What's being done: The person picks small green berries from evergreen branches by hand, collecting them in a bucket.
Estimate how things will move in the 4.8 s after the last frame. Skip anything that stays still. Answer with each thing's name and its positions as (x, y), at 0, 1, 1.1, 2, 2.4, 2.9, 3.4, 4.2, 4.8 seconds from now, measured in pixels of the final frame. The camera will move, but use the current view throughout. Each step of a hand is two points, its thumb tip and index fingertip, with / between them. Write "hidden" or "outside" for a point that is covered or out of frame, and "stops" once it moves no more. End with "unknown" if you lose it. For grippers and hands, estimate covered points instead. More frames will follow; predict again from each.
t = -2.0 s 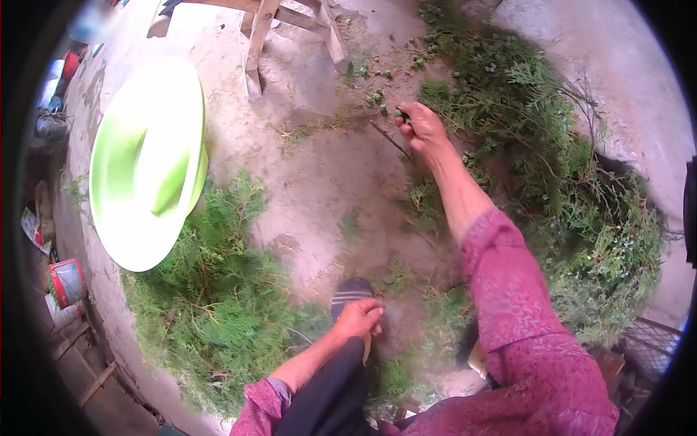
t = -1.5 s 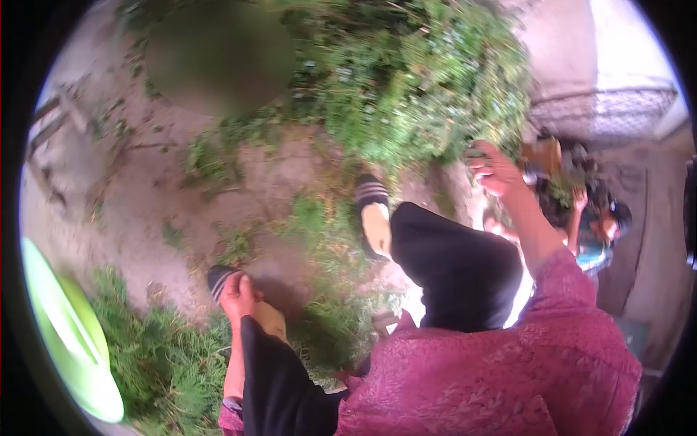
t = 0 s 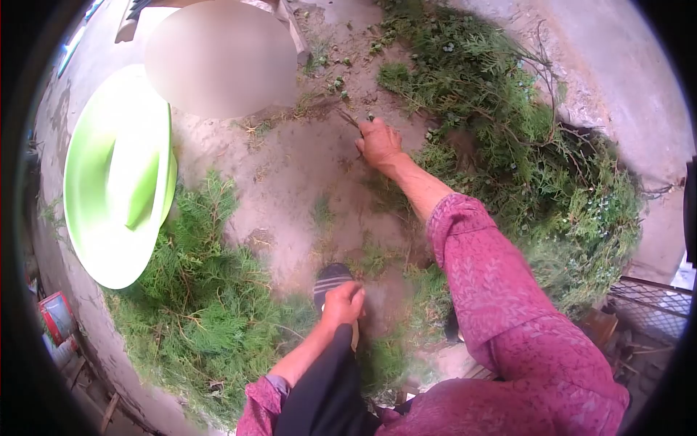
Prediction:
handful of green berries: hidden (440, 127) (433, 129) (435, 159) (420, 165) (386, 114) (371, 85) (333, 54) (308, 64)
right hand: (359, 143)/(364, 133) (437, 133)/(442, 126) (432, 135)/(433, 125) (428, 157)/(428, 159) (413, 169)/(420, 162) (375, 113)/(377, 111) (367, 73)/(367, 72) (325, 56)/(325, 54) (303, 65)/(306, 59)

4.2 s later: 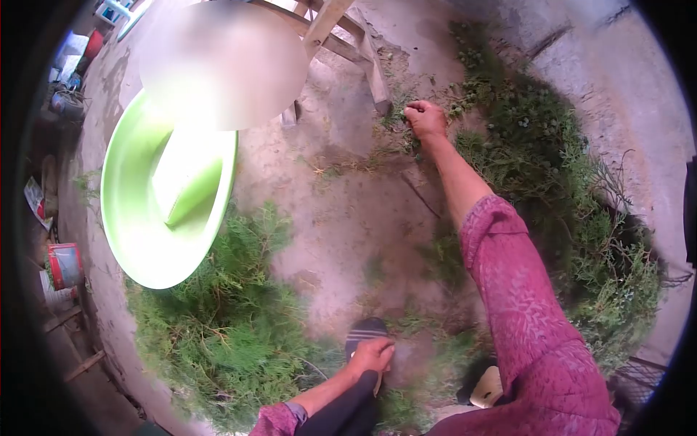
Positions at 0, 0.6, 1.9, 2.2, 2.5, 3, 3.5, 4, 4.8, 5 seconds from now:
handful of green berries: (415, 110) (389, 116) (382, 119) (410, 149) (388, 119) (388, 126) (414, 152) (406, 157) (418, 177) (439, 283)
right hand: (406, 110)/(406, 108) (384, 115)/(387, 110) (376, 123)/(382, 117) (405, 132)/(403, 132) (379, 119)/(382, 109) (386, 121)/(385, 121) (402, 158)/(415, 150) (398, 158)/(405, 150) (416, 164)/(408, 166) (447, 275)/(436, 275)

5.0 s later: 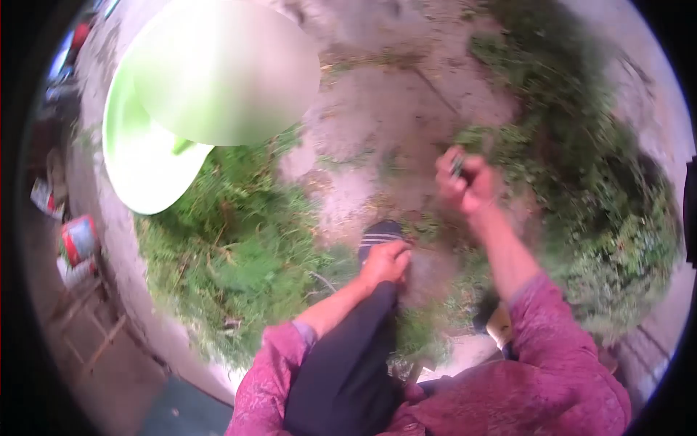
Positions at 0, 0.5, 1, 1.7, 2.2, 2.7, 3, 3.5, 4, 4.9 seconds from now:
evergreen branch: (485, 147) (485, 147) (485, 147) (485, 147) (485, 147) (485, 147) (485, 147) (485, 147) (482, 150) (523, 386)
handful of green berries: (460, 168) (584, 415) hidden hidden hidden hidden hidden hidden hidden hidden
small evergreen sprig: hidden hidden hidden hidden hidden (472, 276) (523, 333) hidden hidden hidden
left hand: (409, 253)/(410, 253) (383, 248)/(382, 243) outside unknown
right hand: (468, 159)/(456, 159) (591, 412)/(593, 405) (502, 435)/(506, 435) (497, 358)/(503, 343) (462, 270)/(459, 260) (472, 278)/(473, 272) (540, 329)/(542, 319) (556, 373)/(564, 363) (463, 226)/(469, 229) outside

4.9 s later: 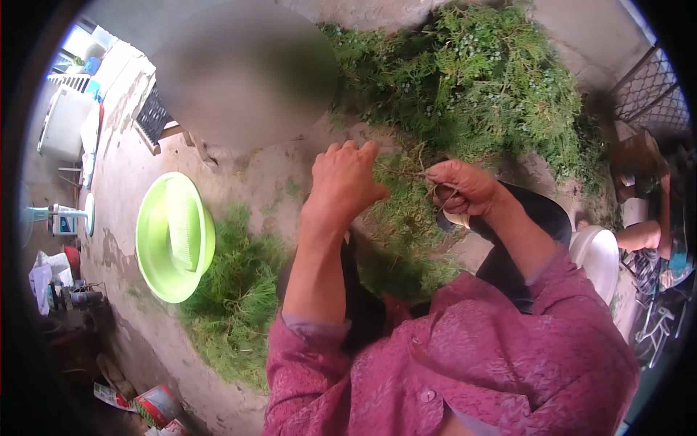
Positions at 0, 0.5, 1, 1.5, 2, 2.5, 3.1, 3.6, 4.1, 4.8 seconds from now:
evergreen branch: (401, 180) (340, 108) (328, 111) (328, 112) (335, 119) (333, 119) (332, 125) (339, 120) (314, 134) (330, 130)
handful of green berries: hidden hidden hidden hidden hidden hidden (402, 175) (414, 159) (427, 142) (441, 124)
left hand: (373, 182)/(366, 151) (337, 90)/(355, 100) (282, 92)/(300, 92) (299, 93)/(319, 92) (303, 93)/(323, 94) (299, 98)/(318, 96) (288, 105)/(304, 103) (296, 98)/(310, 98) (260, 100)/(277, 97) (293, 90)/(311, 91)
right hand: (431, 171)/(445, 183) (509, 92)/(499, 117) (446, 107)/(443, 114) (375, 140)/(373, 145) (356, 144)/(354, 151) (362, 136)/(364, 141) (381, 157)/(373, 155) (357, 160)/(351, 155) (417, 123)/(414, 127) (383, 138)/(383, 134)

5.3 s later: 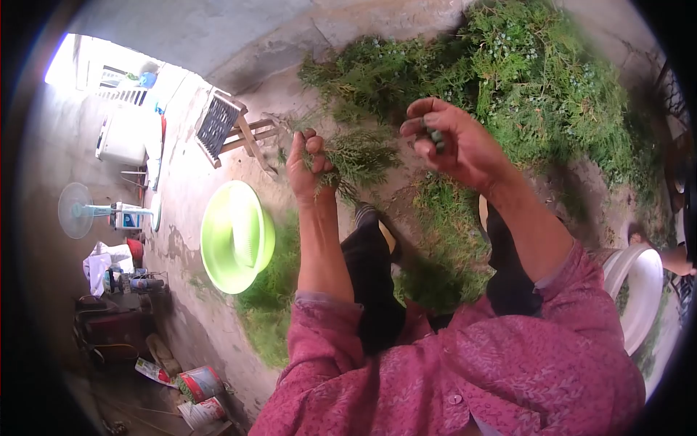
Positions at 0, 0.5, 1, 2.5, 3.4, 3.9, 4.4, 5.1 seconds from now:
evergreen branch: (346, 155) (367, 126) (370, 120) (353, 129) (345, 136) (324, 144) (350, 140) (328, 137)
handful of green berries: (436, 137) hidden hidden (409, 156) (402, 183) (417, 215) (452, 205) (511, 186)
left hand: (294, 133)/(307, 133) (330, 119)/(349, 122) (381, 118)/(394, 117) (343, 123)/(347, 110) (336, 123)/(338, 114) (313, 128)/(322, 122) (339, 122)/(350, 118) (316, 128)/(332, 121)
right hand: (424, 118)/(418, 118) (392, 177)/(394, 174) (408, 145)/(410, 139) (394, 137)/(393, 145) (383, 169)/(379, 179) (400, 204)/(388, 214) (382, 165)/(381, 164) (501, 167)/(495, 164)

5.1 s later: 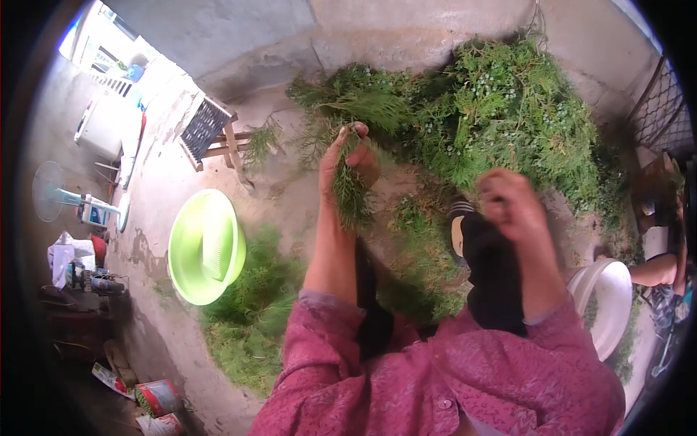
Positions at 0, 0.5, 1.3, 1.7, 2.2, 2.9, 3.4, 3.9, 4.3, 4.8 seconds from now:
evergreen branch: (346, 144) (395, 176) (464, 201) (399, 206) (410, 202) (412, 205) (414, 214) (415, 215) (413, 211) (384, 180)
handful of green berries: hidden hidden hidden hidden hidden hidden (460, 218) (463, 226) (452, 205) hidden
left hand: (336, 135)/(353, 130) (421, 164)/(429, 162) (409, 148)/(406, 135) (384, 133)/(390, 137) (400, 140)/(405, 147) (412, 150)/(416, 158) (419, 156)/(424, 164) (418, 156)/(421, 167) (416, 155)/(418, 166) (353, 138)/(358, 141)
right hand: (489, 182)/(483, 180) (607, 297)/(613, 288) (456, 171)/(460, 170) (411, 205)/(414, 199) (451, 158)/(440, 137) (447, 162)/(447, 159) (453, 200)/(452, 204) (463, 215)/(456, 210) (443, 184)/(442, 181) (611, 237)/(609, 230)

